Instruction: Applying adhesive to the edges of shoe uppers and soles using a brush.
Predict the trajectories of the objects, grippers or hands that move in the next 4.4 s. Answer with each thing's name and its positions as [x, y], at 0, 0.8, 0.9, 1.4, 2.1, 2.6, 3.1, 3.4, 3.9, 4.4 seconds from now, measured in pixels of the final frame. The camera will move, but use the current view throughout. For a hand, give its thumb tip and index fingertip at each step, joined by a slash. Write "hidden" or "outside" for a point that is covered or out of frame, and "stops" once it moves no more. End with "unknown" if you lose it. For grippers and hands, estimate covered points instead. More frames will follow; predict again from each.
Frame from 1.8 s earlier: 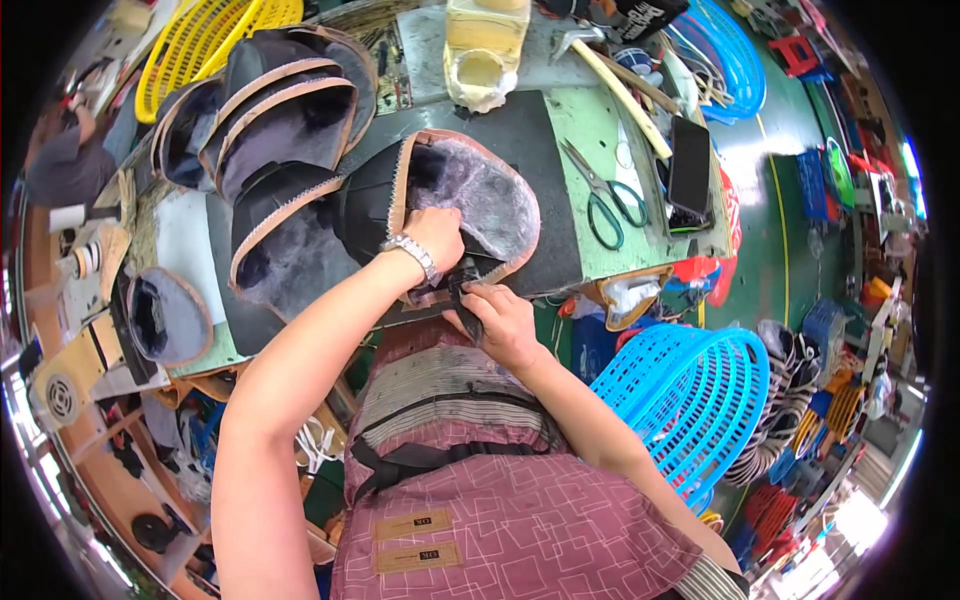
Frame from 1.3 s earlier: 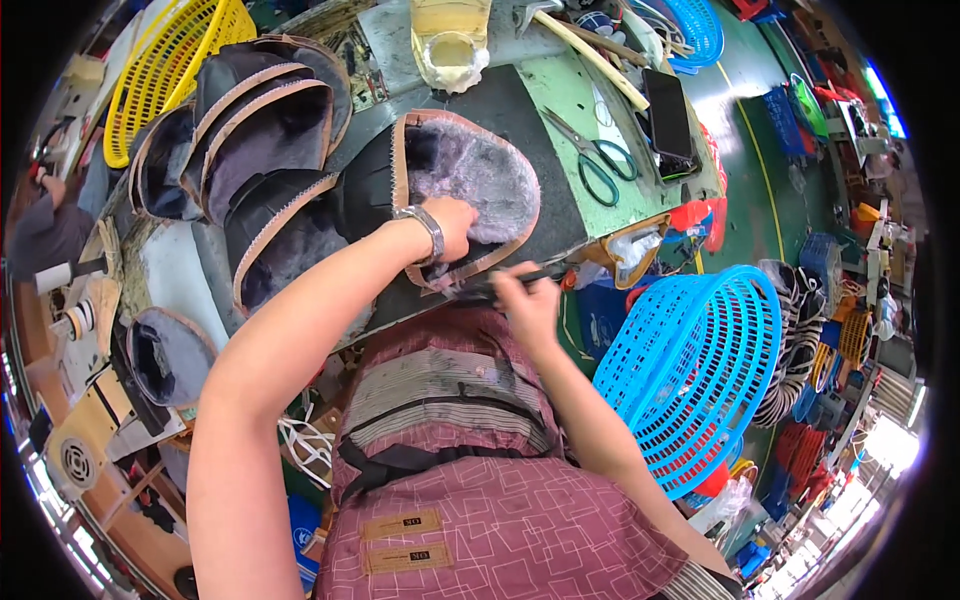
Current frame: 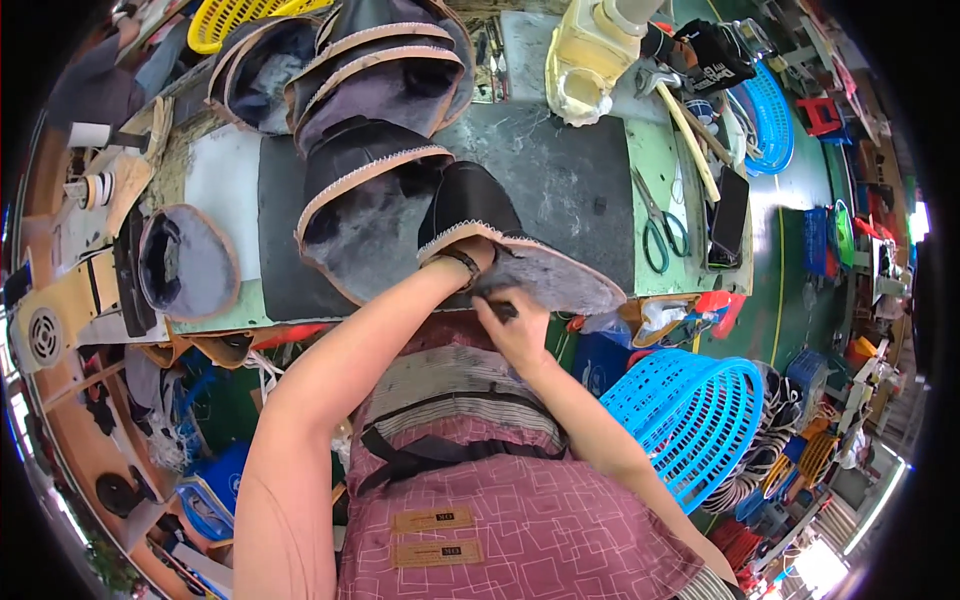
black-handled glue brush: [497, 304] [626, 108] [601, 110] [509, 176] [565, 142] [622, 89] [507, 193] [606, 173] [564, 206] [592, 83]
black fur-lined boot upper: [502, 243] [495, 247] [343, 276] [209, 244] [182, 236] stops
black fur-lined boot upper: [366, 208] [366, 208] [366, 208] [366, 208] [386, 207] [443, 226] [437, 222] [427, 219] [427, 180] [437, 193]
left hand: [493, 244]/[482, 244] [388, 201]/[386, 151] [236, 228]/[233, 195] [140, 248]/[141, 228] [443, 196]/[445, 169] [484, 193]/[472, 184] [473, 183]/[473, 179] [487, 234]/[494, 210] [445, 245]/[447, 205] [455, 219]/[445, 215]
right hand: [481, 299]/[495, 297] [664, 79]/[652, 87] [618, 86]/[612, 94] [504, 165]/[512, 167] [571, 127]/[571, 132] [623, 81]/[621, 92] [507, 206]/[518, 191] [595, 168]/[604, 168] [576, 182]/[572, 184] [597, 82]/[603, 85]

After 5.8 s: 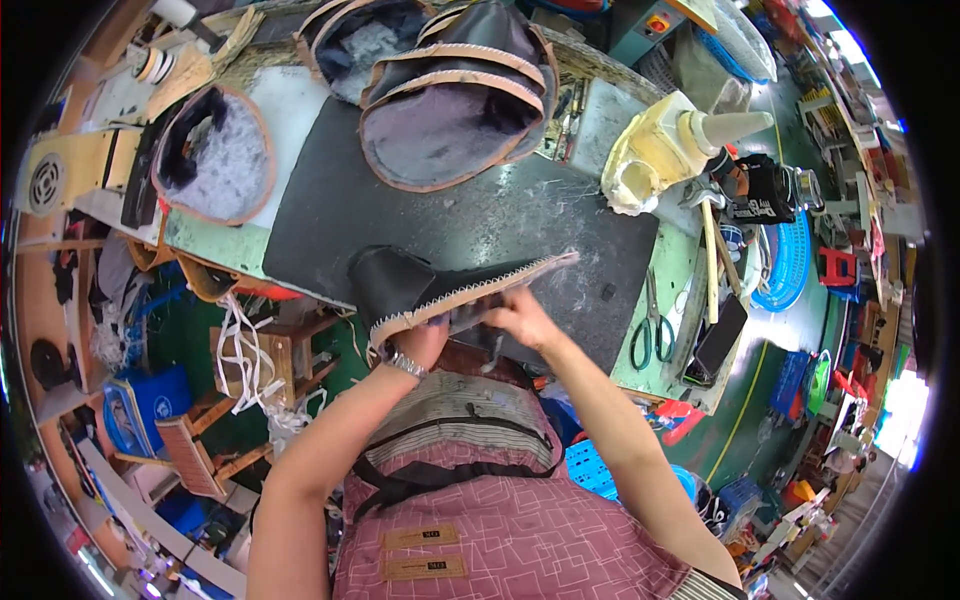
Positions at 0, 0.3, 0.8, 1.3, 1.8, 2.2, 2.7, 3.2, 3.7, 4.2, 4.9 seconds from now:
black-handled glue brush: [495, 339] [478, 339] [516, 339] [463, 330] [587, 329] [620, 343] [565, 285] [607, 309] [659, 181] [493, 255] [615, 291]
black fur-lined boot upper: [435, 292] [437, 289] [439, 290] [435, 263] [451, 263] [297, 224] [259, 190] [223, 156] stops
black fur-lined boot upper: [447, 132] [447, 132] [447, 132] [447, 132] [447, 132] [447, 132] [445, 123] [433, 245] [440, 245] [437, 244] [425, 257]
left hand: [445, 311]/[441, 295] [434, 311]/[436, 300] [450, 311]/[442, 288] [435, 280]/[422, 275] [445, 331]/[455, 308] [226, 189]/[222, 167] [408, 102]/[412, 62] [373, 242]/[360, 207] [481, 259]/[495, 239] [484, 239]/[501, 231] [407, 189]/[430, 166]
right hand: [484, 314]/[479, 306] [465, 317]/[459, 311] [509, 320]/[498, 307] [455, 336]/[473, 325] [604, 322]/[599, 327] [635, 335]/[630, 341] [569, 284]/[574, 289] [609, 300]/[606, 307] [661, 184]/[661, 191] [487, 253]/[507, 249] [621, 279]/[620, 280]

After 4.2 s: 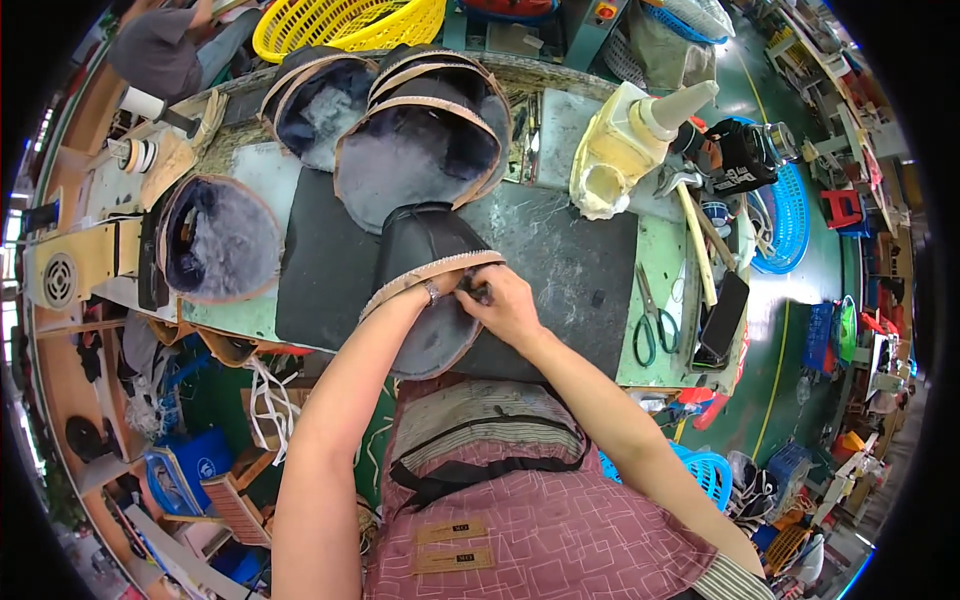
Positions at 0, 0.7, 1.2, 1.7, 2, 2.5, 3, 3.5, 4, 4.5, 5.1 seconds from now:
black-handled glue brush: [475, 289] [594, 301] [549, 297] [648, 184] [545, 296] [525, 327] [480, 346] [466, 371] [480, 354] [533, 334] hidden
black fur-lined boot upper: [430, 285] [415, 303] [444, 273] [457, 251] [456, 254] [465, 266] [442, 304] [427, 313] [442, 300] [456, 299] [241, 231]
left hand: [471, 272]/[487, 261] [387, 245]/[403, 219] [435, 344]/[447, 316] [482, 270]/[472, 264] [473, 269]/[469, 263] [475, 310]/[482, 294] [430, 329]/[424, 319] [419, 333]/[414, 329] [431, 316]/[425, 313] [456, 364]/[458, 336] [194, 195]/[192, 190]
right hand: [470, 289]/[487, 281] [597, 289]/[598, 290] [555, 278]/[552, 280] [647, 174]/[649, 192] [542, 288]/[550, 288] [525, 314]/[528, 323] [474, 337]/[475, 328] [447, 353]/[450, 332] [469, 359]/[478, 351] [539, 316]/[547, 312] [483, 113]/[488, 84]

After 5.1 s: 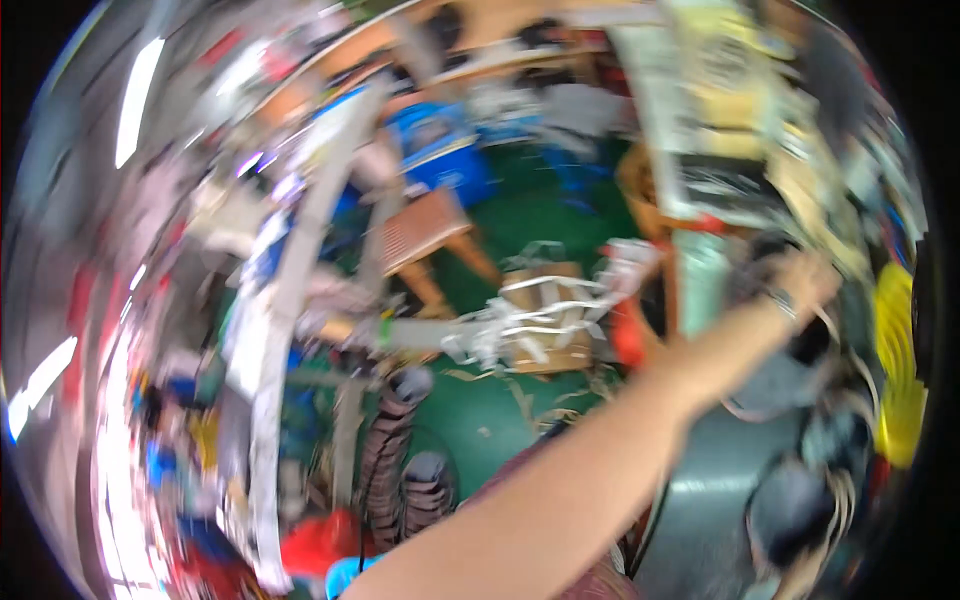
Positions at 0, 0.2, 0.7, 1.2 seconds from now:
black fur-lined boot upper: [790, 513] [790, 513] [725, 498] [703, 525]
left hand: [822, 300]/[822, 290] [817, 318]/[831, 296] [694, 563]/[715, 544] [666, 576]/[679, 567]

